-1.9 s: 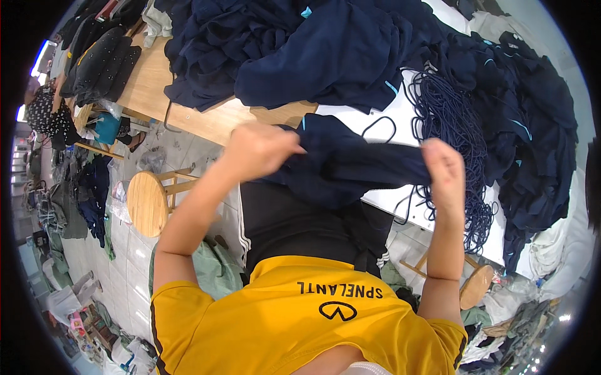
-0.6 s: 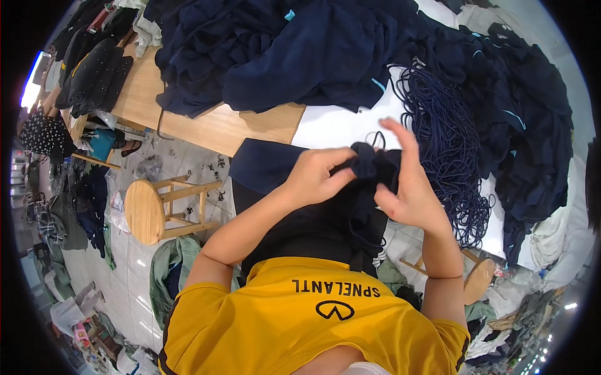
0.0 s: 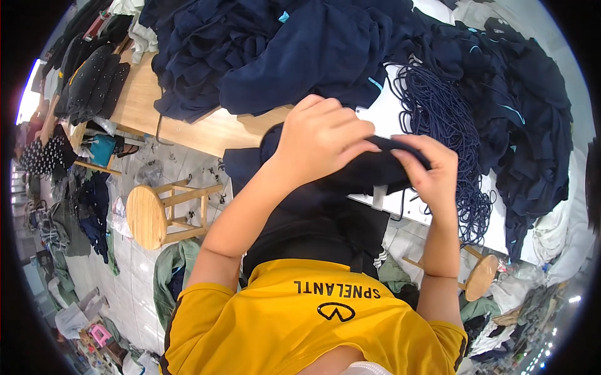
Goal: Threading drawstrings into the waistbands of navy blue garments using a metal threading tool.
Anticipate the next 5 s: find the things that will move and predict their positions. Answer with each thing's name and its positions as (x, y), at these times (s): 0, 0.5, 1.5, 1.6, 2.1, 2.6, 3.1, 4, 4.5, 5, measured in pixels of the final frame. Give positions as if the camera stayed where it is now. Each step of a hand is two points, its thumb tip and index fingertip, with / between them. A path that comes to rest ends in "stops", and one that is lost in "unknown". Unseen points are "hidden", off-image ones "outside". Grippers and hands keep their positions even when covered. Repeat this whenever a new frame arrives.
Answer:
navy shorts with light blue stripe: (329, 173) (350, 190) (294, 127) (291, 126) (330, 177) (332, 189) (318, 193) (328, 189) (330, 187) (338, 193)
navy drawstring: (402, 204) (395, 205) (379, 206) (377, 206) hidden hidden hidden (389, 221) (390, 217) (386, 213)
left hand: (365, 145)/(359, 133) (328, 188)/(331, 182) (236, 47)/(236, 34) (258, 46)/(261, 35) (339, 145)/(345, 125) (301, 171)/(303, 166) (344, 203)/(341, 191) (357, 159)/(355, 149) (309, 181)/(311, 183) (320, 202)/(320, 187)
right hand: (398, 155)/(404, 134) (416, 169)/(420, 168) (390, 179)/(416, 120) (389, 180)/(425, 117) (410, 169)/(418, 170) (409, 198)/(428, 196) (387, 189)/(399, 185) (369, 184)/(386, 137) (412, 168)/(433, 167) (409, 172)/(426, 177)

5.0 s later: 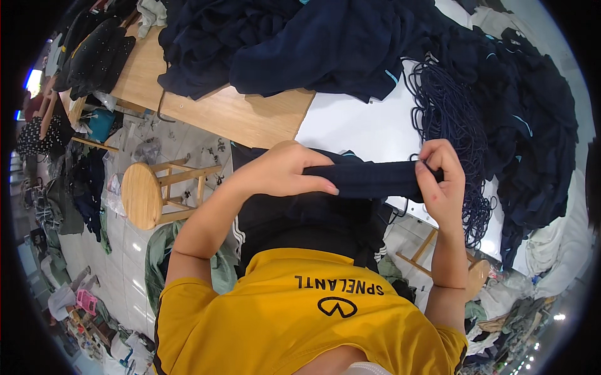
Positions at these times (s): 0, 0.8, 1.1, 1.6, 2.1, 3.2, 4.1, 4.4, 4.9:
navy shorts with light blue stripe: (347, 183) (322, 145) (352, 152) (355, 185) (354, 184) (361, 124) (343, 163) (341, 166) (340, 168)
left hand: (329, 192)/(328, 176) (253, 114)/(241, 108) (327, 90)/(347, 81) (350, 156)/(356, 149) (335, 203)/(328, 192) (469, 32)/(485, 29) (355, 159)/(353, 166) (351, 162)/(342, 174) (360, 165)/(355, 171)
right hand: (421, 168)/(438, 174) (433, 175)/(441, 124) (393, 192)/(446, 113) (424, 168)/(431, 167) (427, 183)/(440, 184) (465, 244)/(569, 177) (424, 184)/(427, 190) (427, 193)/(436, 199) (418, 193)/(424, 203)

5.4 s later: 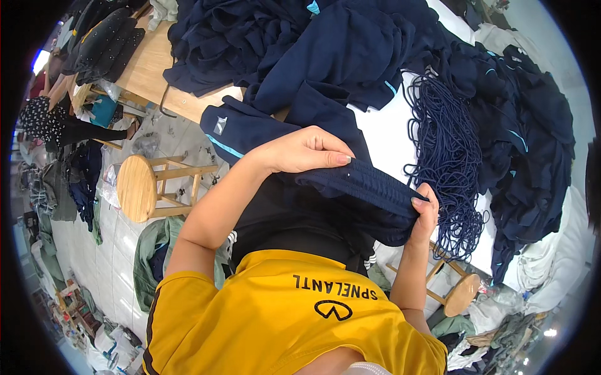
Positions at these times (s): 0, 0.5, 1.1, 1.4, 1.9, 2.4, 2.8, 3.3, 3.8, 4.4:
navy shorts with light blue stripe: (329, 169) (324, 168) (337, 150) (319, 118) (393, 149) (398, 126) (365, 143) (329, 160) (324, 159) (327, 155)
metal threading tool: hidden (346, 169) (324, 81) (191, 45) (82, 117) (70, 186) (93, 162) (273, 68) (258, 67) (269, 83)
navy drawstring: hidden hidden hidden hidden (273, 92) (186, 137) (256, 135) (349, 91) (322, 96) (349, 108)
left hand: (345, 164)/(351, 167) (342, 152)/(354, 148) (333, 100)/(344, 99) (114, 51)/(130, 35) (65, 123)/(71, 117) (56, 173)/(56, 175) (132, 75)/(132, 66) (231, 42)/(227, 45) (214, 44)/(211, 48) (228, 60)/(223, 64)
right hand: (414, 199)/(418, 206) (414, 188)/(414, 194) (349, 176)/(386, 132) (434, 107)/(462, 60) (464, 122)/(472, 117) (514, 120)/(527, 76) (369, 117)/(375, 66) (335, 125)/(335, 113) (336, 142)/(335, 111) (338, 133)/(339, 110)

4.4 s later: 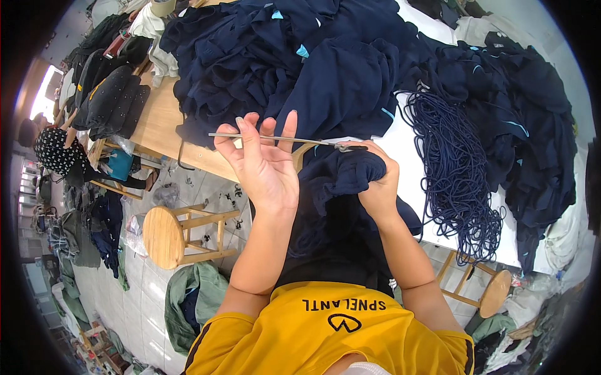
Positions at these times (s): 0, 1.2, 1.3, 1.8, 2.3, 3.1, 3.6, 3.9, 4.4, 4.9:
navy shorts with light blue stripe: (338, 192) (346, 195) (345, 196) (373, 169) (339, 147) hidden hidden hidden hidden hidden
metal threading tool: (277, 139) (282, 139) (285, 142) (343, 153) (232, 126) (270, 171) hidden hidden hidden (229, 141)
navy drawstring: hidden hidden hidden hidden hidden hidden (427, 178) (362, 178) (390, 184) (391, 190)
left hand: (238, 124)/(233, 126) (240, 127)/(238, 132) (245, 127)/(244, 133) (361, 177)/(342, 139) (242, 97)/(246, 81) (280, 170)/(280, 148) (308, 190)/(314, 177) (339, 235)/(343, 211) (329, 176)/(338, 155) (234, 155)/(238, 156)
right hand: (344, 171)/(342, 150) (359, 167)/(360, 146) (355, 170)/(357, 149) (399, 129)/(407, 87) (392, 188)/(388, 115) (479, 148)/(477, 143) (435, 143)/(433, 142) (325, 227)/(325, 217) (359, 219)/(344, 167) (568, 189)/(564, 160)

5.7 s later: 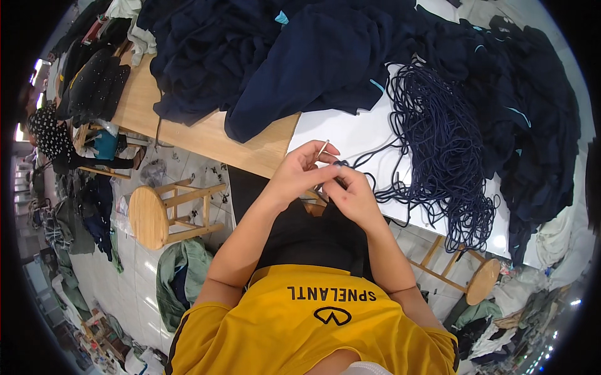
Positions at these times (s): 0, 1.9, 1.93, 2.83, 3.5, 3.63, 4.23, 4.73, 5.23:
navy shorts with blue trim: (315, 70) (315, 70) (315, 70) (315, 70) (313, 65) (311, 84) (295, 120) (299, 126) (298, 133)
metal threading tool: (321, 155) (271, 133) (271, 133) (287, 146) (410, 121) (472, 139) (411, 79) (356, 131) (436, 109)
navy drawstring: (362, 164) (328, 172) (328, 172) (344, 166) (357, 176) (390, 176) (375, 178) (375, 194) (376, 177)
left hand: (336, 164)/(337, 153) (221, 124)/(238, 126) (222, 124)/(238, 126) (242, 131)/(261, 136) (282, 97)/(274, 87) (290, 142)/(288, 135) (334, 170)/(328, 139) (268, 158)/(269, 152) (211, 164)/(229, 162)
right hand: (322, 179)/(317, 179) (345, 157)/(339, 177) (345, 157)/(339, 177) (387, 138)/(390, 131) (398, 145)/(393, 141) (455, 151)/(448, 148) (374, 113)/(392, 110) (356, 170)/(372, 153) (411, 131)/(412, 133)

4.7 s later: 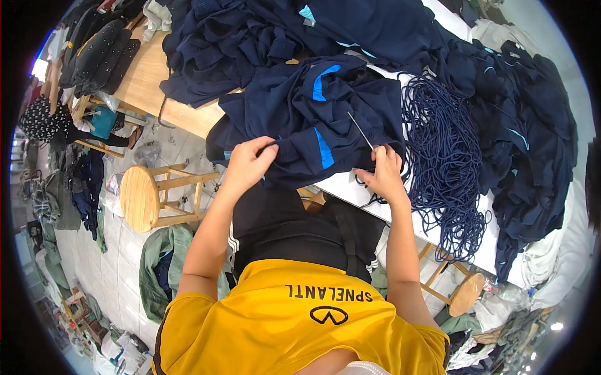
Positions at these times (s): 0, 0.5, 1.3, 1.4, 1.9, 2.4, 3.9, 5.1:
navy shorts with blue trim: (305, 122) (305, 130) (299, 127) (302, 128) (303, 121) (281, 78) (295, 134) (297, 136)
metal threading tool: (362, 134) (446, 122) (421, 96) (430, 107) (394, 126) (476, 171) (387, 177) (353, 165)
navy drawstring: (374, 197) (380, 180) (364, 177) (364, 174) (367, 178) (371, 183) (381, 194) (374, 197)
left hand: (274, 149)/(276, 143) (219, 147)/(238, 147) (319, 100)/(323, 93) (325, 99)/(327, 93) (326, 167)/(312, 162) (168, 32)/(189, 10) (278, 109)/(291, 130) (324, 137)/(320, 143)
right hand: (358, 171)/(376, 157) (419, 140)/(420, 142) (407, 117)/(398, 122) (420, 127)/(408, 132) (404, 157)/(398, 152) (467, 194)/(461, 183) (418, 198)/(414, 190) (383, 183)/(379, 174)

